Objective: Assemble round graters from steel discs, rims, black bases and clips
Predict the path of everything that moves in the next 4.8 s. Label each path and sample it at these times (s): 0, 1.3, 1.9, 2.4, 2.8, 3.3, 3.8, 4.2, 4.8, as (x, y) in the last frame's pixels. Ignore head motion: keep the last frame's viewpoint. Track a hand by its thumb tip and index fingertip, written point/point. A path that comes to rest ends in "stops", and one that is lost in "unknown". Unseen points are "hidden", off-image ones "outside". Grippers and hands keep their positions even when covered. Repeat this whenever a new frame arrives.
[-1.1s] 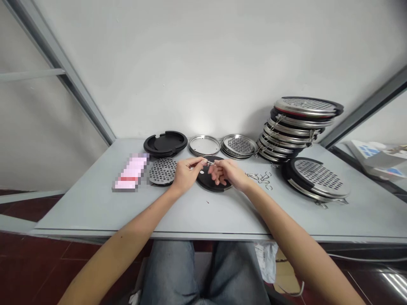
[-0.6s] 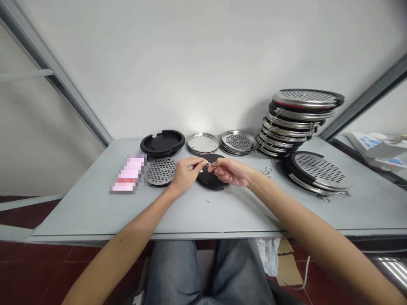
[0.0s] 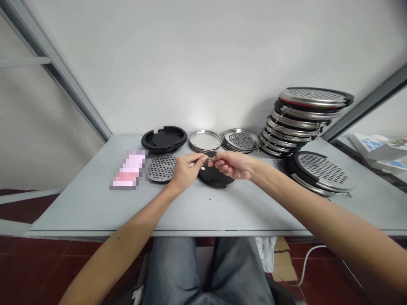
small metal wire clip: (210, 158) (211, 158) (207, 151) (207, 154) stops
left hand: (207, 158)/(210, 159) (209, 158)/(210, 157) (204, 152)/(204, 150) (209, 158)/(209, 150) (209, 157)/(208, 153) (207, 155)/(207, 155) (207, 157)/(207, 158) stops
right hand: (212, 160)/(211, 161) (213, 160)/(213, 159) (212, 152)/(211, 152) (211, 155)/(206, 154) (210, 155)/(208, 157) stops

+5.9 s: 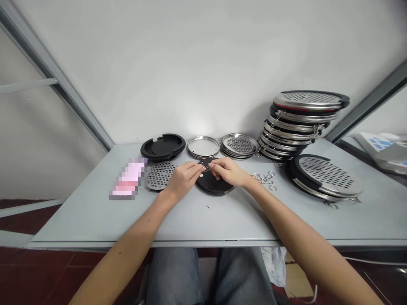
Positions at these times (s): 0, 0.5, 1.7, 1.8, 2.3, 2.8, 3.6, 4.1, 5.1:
small metal wire clip: (207, 168) (208, 163) (207, 163) (206, 164) (207, 165) (226, 155) (224, 155) (226, 149) (227, 147)
left hand: (203, 170)/(206, 170) (203, 169)/(205, 171) (203, 165)/(204, 164) (203, 166)/(203, 164) (203, 167)/(204, 166) (210, 180)/(209, 169) (215, 204)/(212, 176) (214, 202)/(216, 173) (216, 197)/(215, 174)
right hand: (208, 165)/(217, 176) (211, 157)/(220, 170) (212, 161)/(207, 163) (210, 167)/(208, 166) (210, 168)/(210, 166) (226, 148)/(225, 150) (224, 153)/(222, 152) (229, 148)/(226, 148) (230, 145)/(225, 146)

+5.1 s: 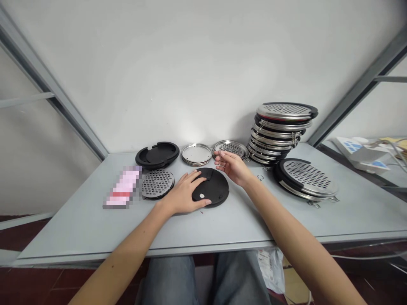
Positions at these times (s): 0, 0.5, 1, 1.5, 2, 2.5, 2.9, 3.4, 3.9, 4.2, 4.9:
small metal wire clip: (217, 154) (217, 156) (214, 157) (210, 163) (216, 157) (210, 161) (205, 167) stops
left hand: (208, 202)/(207, 180) (213, 202)/(206, 179) (208, 195)/(205, 175) (206, 172)/(205, 166) (203, 171)/(204, 170) (202, 170)/(204, 166) (203, 172)/(205, 165) (209, 179)/(207, 166) stops
right hand: (219, 152)/(215, 154) (220, 159)/(216, 153) (215, 160)/(213, 155) (213, 166)/(210, 163) (218, 157)/(216, 154) (212, 164)/(212, 157) (212, 169)/(205, 167) stops

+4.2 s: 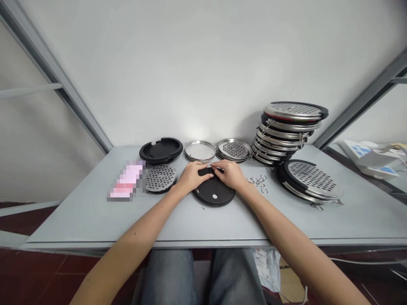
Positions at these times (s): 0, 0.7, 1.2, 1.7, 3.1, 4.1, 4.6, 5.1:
left hand: (212, 175)/(209, 165) (212, 175)/(210, 164) (211, 175)/(210, 165) (212, 175)/(211, 166) (211, 174)/(210, 161) (217, 204)/(217, 164) stops

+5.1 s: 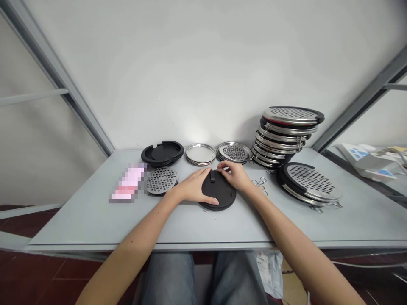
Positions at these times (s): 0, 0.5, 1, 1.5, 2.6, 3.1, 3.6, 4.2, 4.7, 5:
round steel grater with black base: (216, 190) (215, 189) (215, 189) (215, 189) (215, 189) (215, 189) (214, 185) (215, 182) (215, 174) (213, 167)
left hand: (218, 205)/(217, 167) (218, 206)/(218, 168) (219, 206)/(220, 170) (218, 206)/(218, 170) (218, 206)/(219, 170) (218, 206)/(218, 172) (218, 200)/(213, 165) (216, 205)/(217, 169) (215, 177)/(214, 170) (200, 158)/(202, 164)
right hand: (221, 170)/(217, 169) (217, 171)/(214, 164) (216, 171)/(213, 167) (219, 166)/(216, 165) (216, 173)/(212, 171) (221, 172)/(221, 171) (222, 170)/(219, 166) (221, 168)/(219, 168) (234, 154)/(223, 164) (222, 167)/(221, 159)

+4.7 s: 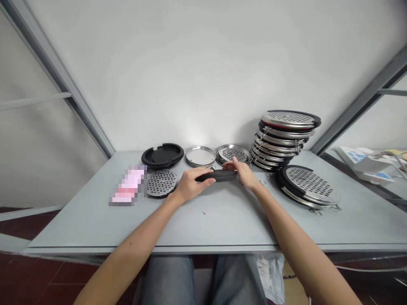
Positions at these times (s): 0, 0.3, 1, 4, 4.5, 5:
round steel grater with black base: (215, 176) (212, 169) (219, 173) (315, 180) stops
left hand: (214, 179)/(214, 172) (200, 160)/(202, 167) (217, 199)/(211, 157) (208, 178)/(209, 174) (205, 176)/(206, 171) (204, 178)/(202, 168)
right hand: (234, 157)/(222, 166) (222, 170)/(220, 162) (229, 159)/(227, 163) unknown

